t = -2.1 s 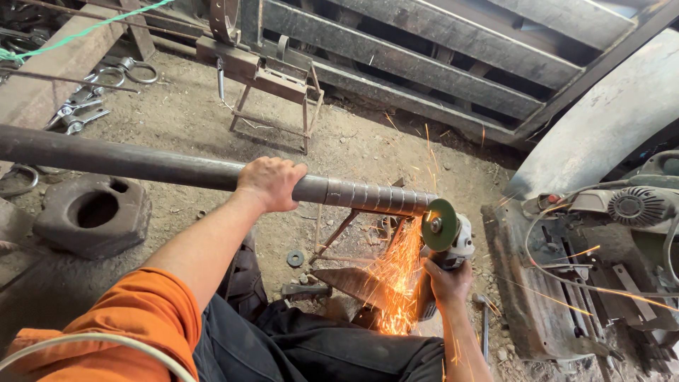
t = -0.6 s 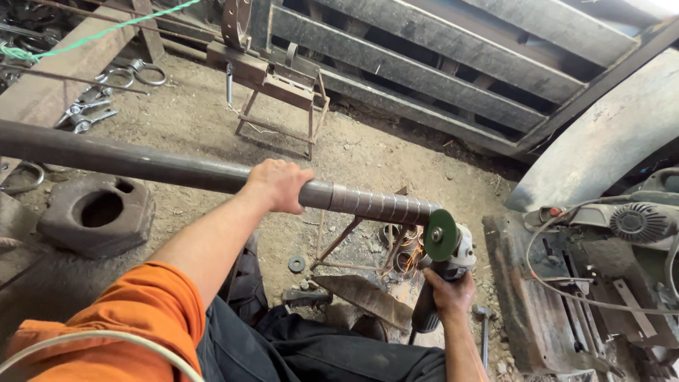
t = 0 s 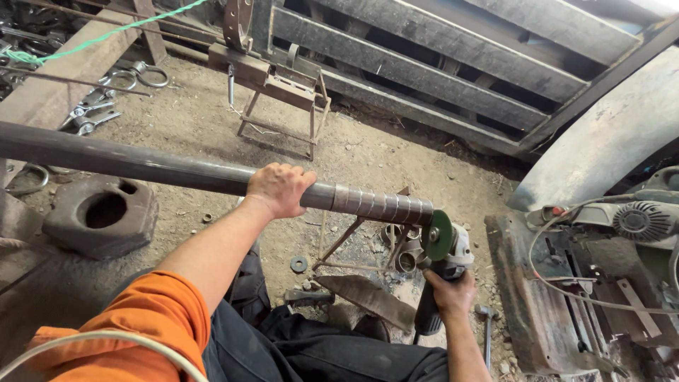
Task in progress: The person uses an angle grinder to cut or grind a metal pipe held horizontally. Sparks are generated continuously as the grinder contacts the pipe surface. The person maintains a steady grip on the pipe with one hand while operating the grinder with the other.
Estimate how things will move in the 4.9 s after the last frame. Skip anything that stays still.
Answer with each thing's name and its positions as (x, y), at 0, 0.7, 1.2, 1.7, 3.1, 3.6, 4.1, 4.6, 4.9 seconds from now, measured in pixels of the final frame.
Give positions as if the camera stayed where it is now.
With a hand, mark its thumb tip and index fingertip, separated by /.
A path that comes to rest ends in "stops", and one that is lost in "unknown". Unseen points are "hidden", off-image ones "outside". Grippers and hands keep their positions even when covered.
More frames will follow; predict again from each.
long steel pipe with chalk marks: (221, 178) (223, 180) (226, 177) (224, 177) (227, 181) (228, 172) (231, 170) (240, 172) (240, 172)
angle grinder with green disc: (448, 261) (452, 262) (447, 261) (447, 261) (457, 263) (459, 262) (462, 263) (456, 263) (454, 263)
left hand: (304, 208)/(303, 183) (300, 185)/(310, 173) (298, 209)/(301, 177) (296, 217)/(301, 183) (285, 192)/(301, 174) (258, 187)/(277, 165) (276, 199)/(286, 177) (291, 200)/(296, 177) (291, 199)/(296, 178)

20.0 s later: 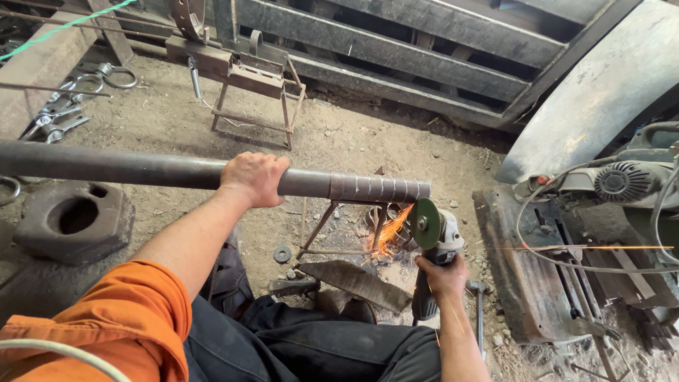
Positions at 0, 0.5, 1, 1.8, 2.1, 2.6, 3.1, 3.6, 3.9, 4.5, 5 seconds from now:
long steel pipe with chalk marks: (214, 174) (215, 175) (216, 175) (215, 175) (215, 175) (267, 184) (291, 184) (267, 183) (233, 180) (225, 179) (225, 180)

